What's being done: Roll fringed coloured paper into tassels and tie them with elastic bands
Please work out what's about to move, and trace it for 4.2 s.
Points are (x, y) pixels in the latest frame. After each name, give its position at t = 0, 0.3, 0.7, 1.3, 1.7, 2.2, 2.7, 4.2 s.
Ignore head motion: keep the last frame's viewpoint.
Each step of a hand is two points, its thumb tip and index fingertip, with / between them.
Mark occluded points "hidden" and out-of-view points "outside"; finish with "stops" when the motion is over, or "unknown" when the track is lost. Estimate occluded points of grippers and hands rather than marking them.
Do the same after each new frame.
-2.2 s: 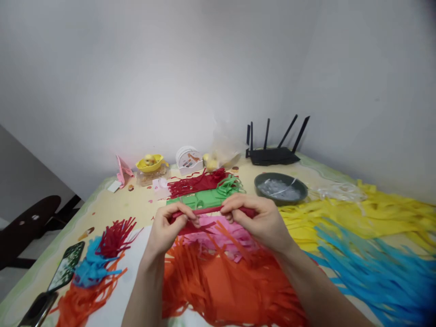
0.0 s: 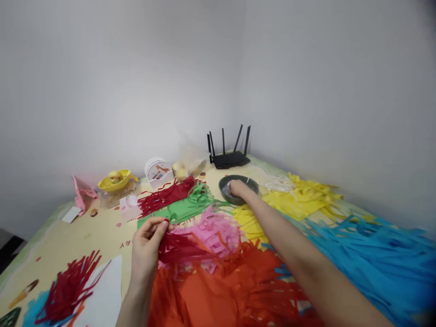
dark red fringed paper: (178, 245) (175, 249) (170, 252) (172, 257) (172, 251) (176, 255) (175, 260) (75, 285)
small clear elastic band: hidden (208, 187) (176, 233) (179, 228) (178, 230) (180, 232) (180, 235) hidden
left hand: (168, 222)/(166, 221) (170, 223)/(170, 223) (173, 233)/(174, 233) (175, 234)/(177, 233) (174, 236)/(177, 236) (179, 237)/(180, 237) (177, 237)/(174, 240) (86, 277)/(84, 275)
right hand: (226, 190)/(229, 186) (210, 189)/(209, 190) (176, 236)/(177, 234) (177, 227)/(179, 229) (178, 229)/(180, 232) (180, 230)/(181, 234) (181, 232)/(181, 233) (230, 198)/(226, 189)

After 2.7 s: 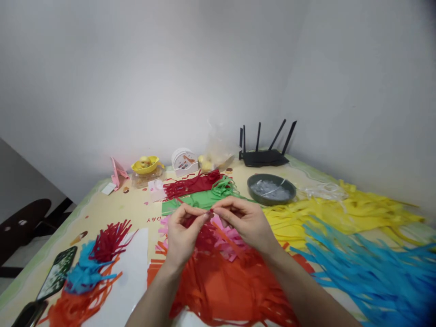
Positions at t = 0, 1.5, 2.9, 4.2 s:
dark red fringed paper: (204, 233) (115, 238) (112, 236) (112, 236)
pink fringed paper: (221, 236) (221, 236) (212, 228) (215, 227)
left hand: (207, 214)/(204, 217) (123, 235)/(121, 233) (199, 234)/(199, 230) (213, 241)/(210, 240)
right hand: (212, 210)/(211, 212) (271, 183)/(266, 176) (223, 238)/(219, 231) (223, 239)/(225, 235)

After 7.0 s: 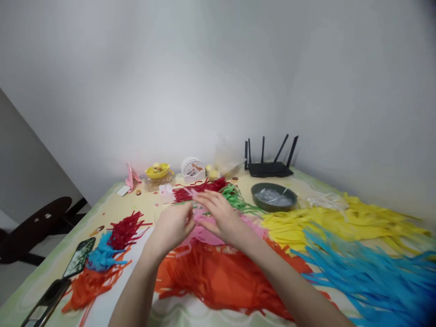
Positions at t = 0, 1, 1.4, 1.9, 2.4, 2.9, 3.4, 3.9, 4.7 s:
pink fringed paper: (200, 214) (215, 215) (214, 214) (213, 215) (213, 214) (212, 215) (214, 214) (214, 212) (214, 210)
left hand: (188, 216)/(191, 217) (187, 221)/(199, 223) (198, 215)/(201, 222) (205, 218)/(202, 216) (191, 211)/(194, 210) (197, 212)/(191, 222) (199, 208)/(197, 212) (196, 207)/(198, 213) (198, 206)/(203, 205)
right hand: (200, 219)/(196, 205) (236, 208)/(229, 215) (238, 207)/(227, 213) (227, 209)/(217, 200) (232, 205)/(227, 207) (230, 205)/(231, 211) (231, 205)/(229, 206) (231, 203)/(228, 207) (229, 203)/(224, 203)

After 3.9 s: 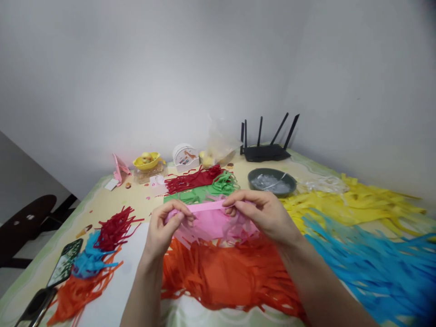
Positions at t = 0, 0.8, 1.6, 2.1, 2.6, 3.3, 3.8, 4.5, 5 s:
pink fringed paper: (208, 216) (208, 214) (214, 227) (213, 223) (206, 217) (190, 223) (197, 221) (192, 228) (195, 231)
small clear elastic band: hidden hidden hidden hidden hidden hidden (262, 172) (197, 199) (201, 209)
left hand: (186, 212)/(189, 218) (189, 210)/(194, 208) (209, 228)/(214, 232) (198, 215)/(211, 210) (200, 207)/(204, 200) (177, 188)/(179, 188) (196, 197)/(192, 196) (198, 201)/(199, 202) (204, 212)/(200, 211)
right hand: (229, 204)/(225, 208) (227, 205)/(221, 205) (229, 226)/(216, 235) (209, 213)/(209, 223) (206, 208)/(201, 208) (252, 175)/(255, 171) (256, 174)/(259, 171) (198, 198)/(199, 209) (198, 214)/(204, 223)

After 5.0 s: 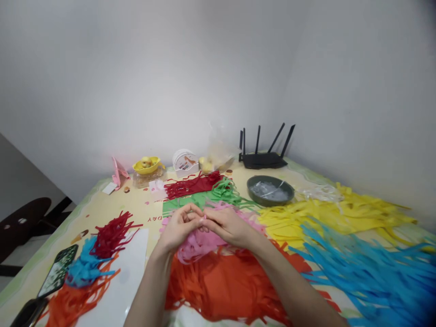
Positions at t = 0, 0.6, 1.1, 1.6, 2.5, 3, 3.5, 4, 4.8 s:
pink fringed paper: (198, 238) (205, 239) (204, 232) (212, 241) (209, 241) (190, 230) (113, 225) stops
pink fringed paper: (218, 234) (218, 234) (218, 234) (218, 234) (218, 234) (218, 234) (209, 230) (214, 225) (215, 226)
left hand: (207, 219)/(203, 217) (209, 214)/(208, 217) (207, 219)/(207, 220) (207, 215)/(207, 217) (213, 218)/(210, 217) (180, 207)/(180, 210) (136, 223)/(140, 222) (218, 242)/(217, 239) (215, 232)/(212, 231)
right hand: (200, 221)/(206, 230) (213, 206)/(215, 222) (208, 213)/(210, 226) (208, 210)/(210, 215) (210, 212)/(210, 216) (213, 207)/(212, 208) (226, 241)/(223, 244) (223, 237)/(225, 234) (225, 235)/(225, 232)

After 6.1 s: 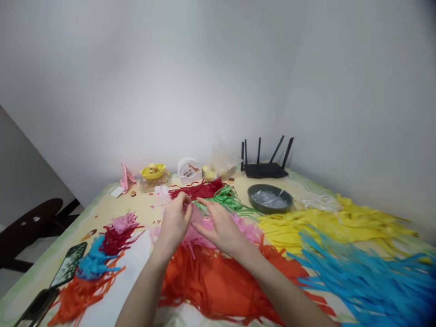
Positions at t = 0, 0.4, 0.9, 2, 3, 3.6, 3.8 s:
pink fringed paper: (198, 222) (205, 221) (208, 215) stops
left hand: (189, 205)/(192, 204) (196, 208)/(196, 214) (185, 216)/(195, 213) (198, 218)/(197, 212) (197, 214)/(194, 208) (193, 212)/(199, 217) (197, 213)/(193, 221)
right hand: (198, 219)/(198, 202) (216, 208)/(213, 206) (225, 210)/(220, 211) (225, 218)/(226, 219) (228, 210)/(227, 205) (232, 207)/(226, 213) (227, 208)/(224, 209)

